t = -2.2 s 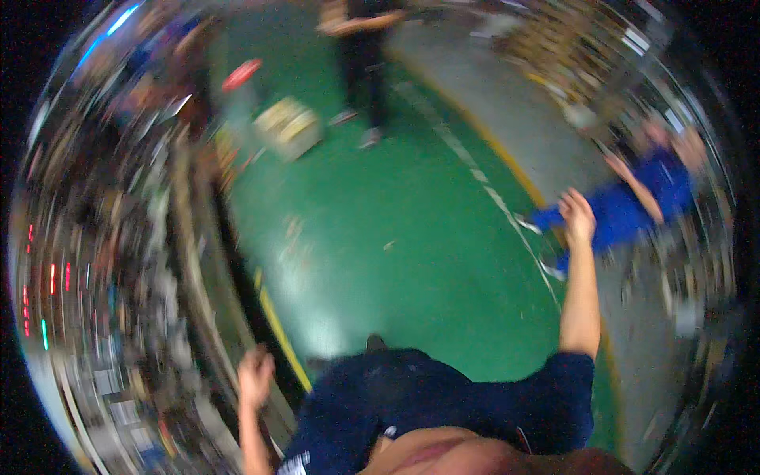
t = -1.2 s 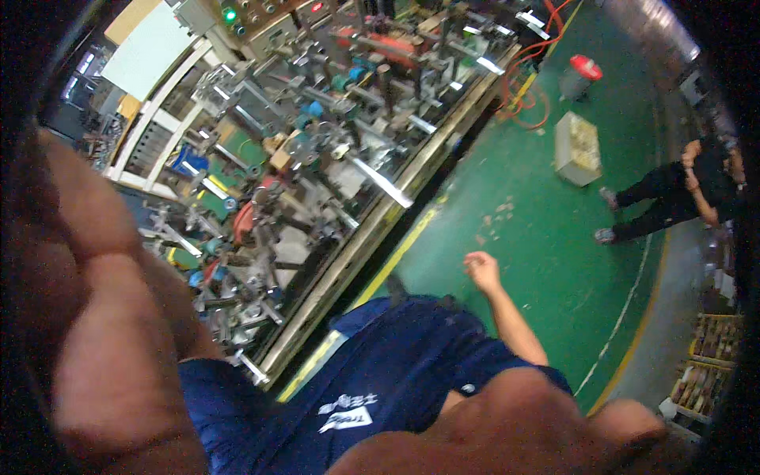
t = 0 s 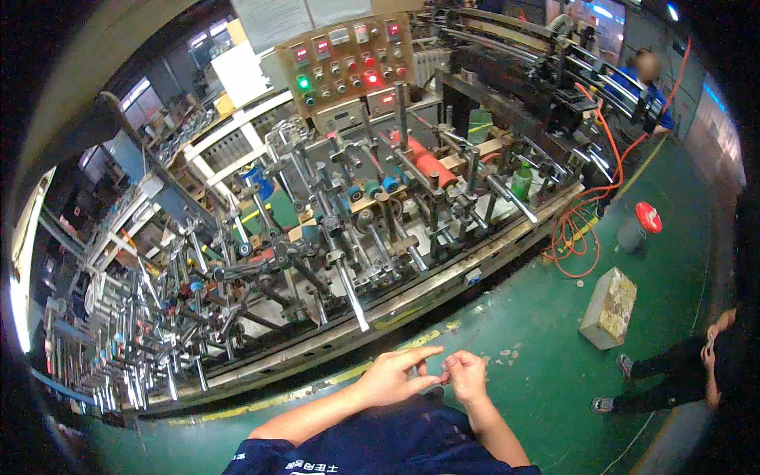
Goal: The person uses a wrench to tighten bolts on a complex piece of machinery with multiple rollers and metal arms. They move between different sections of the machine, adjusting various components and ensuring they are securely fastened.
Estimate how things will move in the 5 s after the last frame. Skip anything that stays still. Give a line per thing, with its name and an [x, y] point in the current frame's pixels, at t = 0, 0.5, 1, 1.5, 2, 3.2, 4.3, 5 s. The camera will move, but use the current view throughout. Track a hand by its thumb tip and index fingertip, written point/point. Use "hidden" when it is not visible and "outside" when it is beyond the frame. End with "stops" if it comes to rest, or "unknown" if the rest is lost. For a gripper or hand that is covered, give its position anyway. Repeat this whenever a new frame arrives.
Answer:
dark L-shaped hex wrench: hidden hidden [439, 335] [426, 278] [416, 265] [389, 294] [376, 203] [295, 227]
left hand: [435, 380]/[440, 351] [402, 348]/[408, 337] [253, 229]/[260, 226] [273, 220]/[283, 219] [236, 167]/[238, 162] [325, 205]/[333, 178] [329, 203]/[340, 180] [299, 198]/[312, 209]
right hand: [448, 355]/[446, 364] [404, 377]/[402, 354] [429, 347]/[424, 357] [412, 292]/[406, 303] [410, 280]/[399, 294] [366, 301]/[369, 298] [356, 205]/[359, 206] [301, 219]/[297, 205]

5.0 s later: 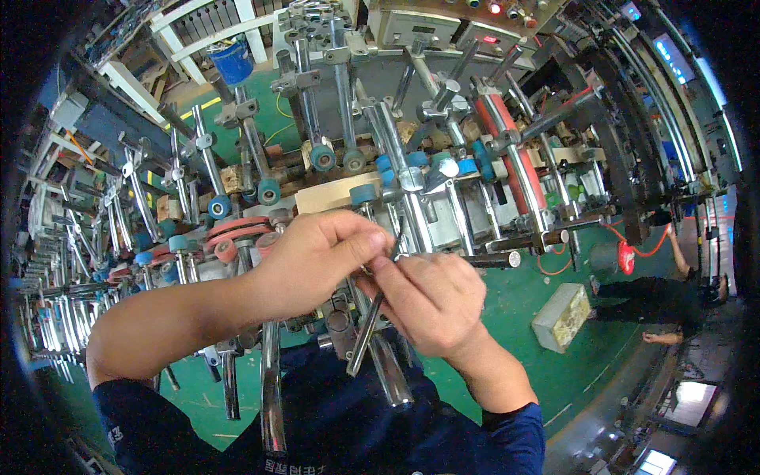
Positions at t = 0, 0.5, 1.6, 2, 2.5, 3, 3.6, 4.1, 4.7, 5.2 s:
dark L-shaped hex wrench: [373, 311] [350, 240] hidden hidden hidden hidden hidden hidden hidden hidden
left hand: [381, 237]/[392, 249] [351, 211]/[366, 213] [398, 177]/[396, 185] [379, 167]/[385, 167] [384, 158]/[394, 157] [384, 167]/[396, 160] [372, 173]/[374, 179] [372, 176]/[381, 174] [369, 189]/[370, 185] [368, 191]/[364, 184]
right hand: [382, 290]/[384, 266] [358, 272]/[346, 251] [404, 182]/[442, 140] [382, 182]/[422, 141] [377, 175]/[415, 137] [401, 172]/[429, 141] [384, 212]/[414, 195] [381, 196]/[399, 188] [381, 206]/[398, 187] [376, 203]/[395, 187]

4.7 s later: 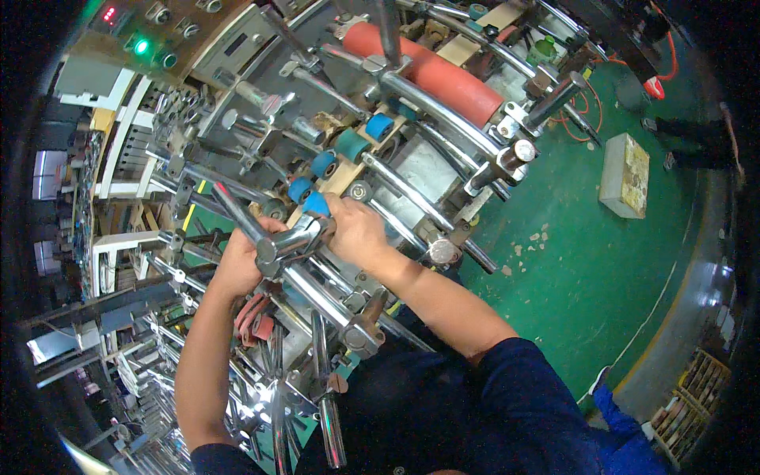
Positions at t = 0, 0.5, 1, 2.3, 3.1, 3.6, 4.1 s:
dark L-shaped hex wrench: hidden hidden hidden hidden [277, 276] [261, 270] hidden
left hand: [285, 243]/[286, 235] [284, 247]/[280, 240] [287, 245]/[286, 237] [298, 241]/[299, 240] [302, 223]/[310, 233] [301, 230]/[302, 244] [278, 230]/[276, 250]
right hand: [328, 228]/[329, 201] [324, 227]/[330, 199] [333, 226]/[333, 195] [326, 217]/[326, 194] [325, 200]/[312, 209] [336, 203]/[330, 196] [328, 224]/[319, 201]

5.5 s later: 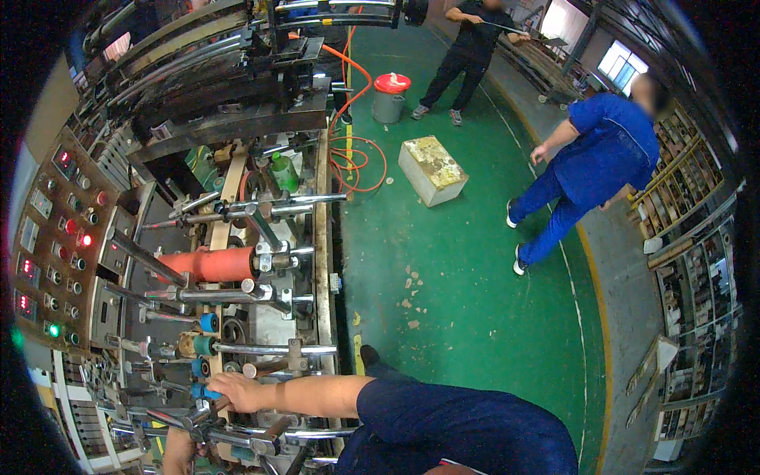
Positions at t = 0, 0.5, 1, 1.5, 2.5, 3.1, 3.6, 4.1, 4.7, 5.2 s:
left hand: [199, 425]/[200, 424] [197, 428]/[203, 439] [200, 430]/[205, 436] [204, 430]/[209, 437] [221, 443]/[218, 433] [217, 436]/[213, 428] [210, 437]/[208, 441] [208, 437]/[205, 437] [212, 433]/[211, 432] [225, 445]/[170, 420]
right hand: [231, 406]/[211, 388] [231, 405]/[212, 388] [230, 404]/[212, 388] [233, 401]/[216, 384] [222, 410]/[230, 404] [224, 405]/[224, 401] [265, 406]/[256, 401] [299, 406]/[294, 403] [296, 406]/[293, 402] [241, 396]/[236, 385]

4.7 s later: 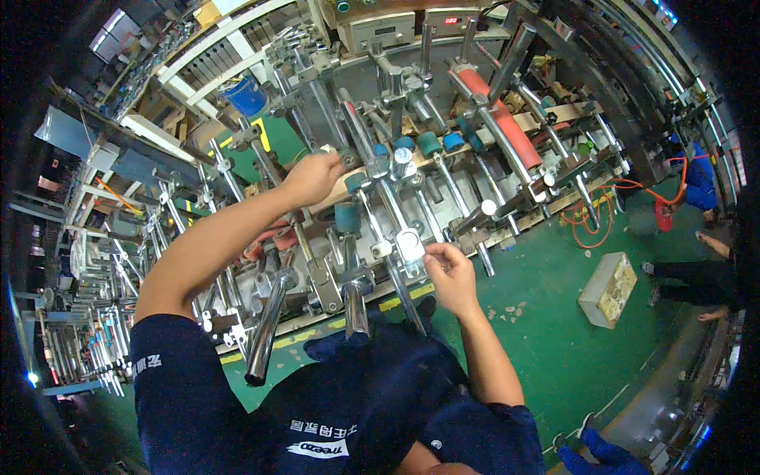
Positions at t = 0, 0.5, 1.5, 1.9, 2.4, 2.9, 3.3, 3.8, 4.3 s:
dark L-shaped hex wrench: hidden [343, 171] [351, 168] [353, 169] [359, 163] [359, 150] hidden hidden hidden
left hand: [341, 183]/[336, 181] [362, 203]/[350, 135] [356, 211]/[364, 151] [358, 207]/[368, 149] [362, 201]/[361, 153] [363, 179]/[348, 145] [343, 167]/[331, 145] [250, 158]/[230, 125] [278, 161]/[260, 136]
right hand: [426, 261]/[426, 256] [428, 205]/[425, 195] [367, 190]/[381, 195] [369, 186]/[383, 192] [366, 183]/[378, 189] [424, 281]/[423, 271] [443, 328]/[444, 323] [433, 338]/[433, 336] [434, 336]/[434, 333]

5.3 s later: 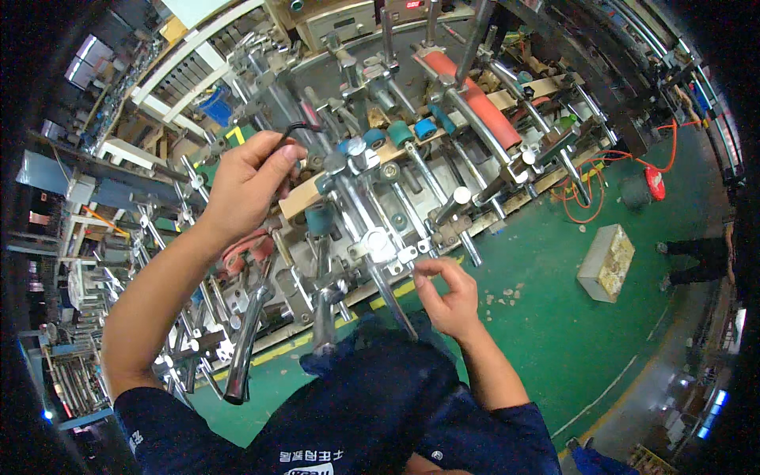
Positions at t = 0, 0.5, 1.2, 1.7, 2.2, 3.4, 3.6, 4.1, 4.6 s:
dark L-shaped hex wrench: [289, 133] [292, 174] [329, 191] [325, 194] [331, 198] hidden hidden hidden hidden
left hand: [295, 152]/[302, 156] [287, 184]/[300, 177] [334, 166]/[342, 174] [336, 166]/[346, 173] [346, 165]/[354, 173] [352, 199]/[352, 165] [350, 206]/[350, 168] [332, 198]/[341, 181] [335, 191]/[333, 194]
right hand: [422, 279]/[422, 268] [407, 271]/[411, 262] [403, 199]/[405, 192] [368, 187]/[369, 170] [363, 172]/[360, 169] [361, 178]/[359, 175] [356, 180]/[356, 172] [331, 191]/[337, 172] [338, 188]/[342, 172]

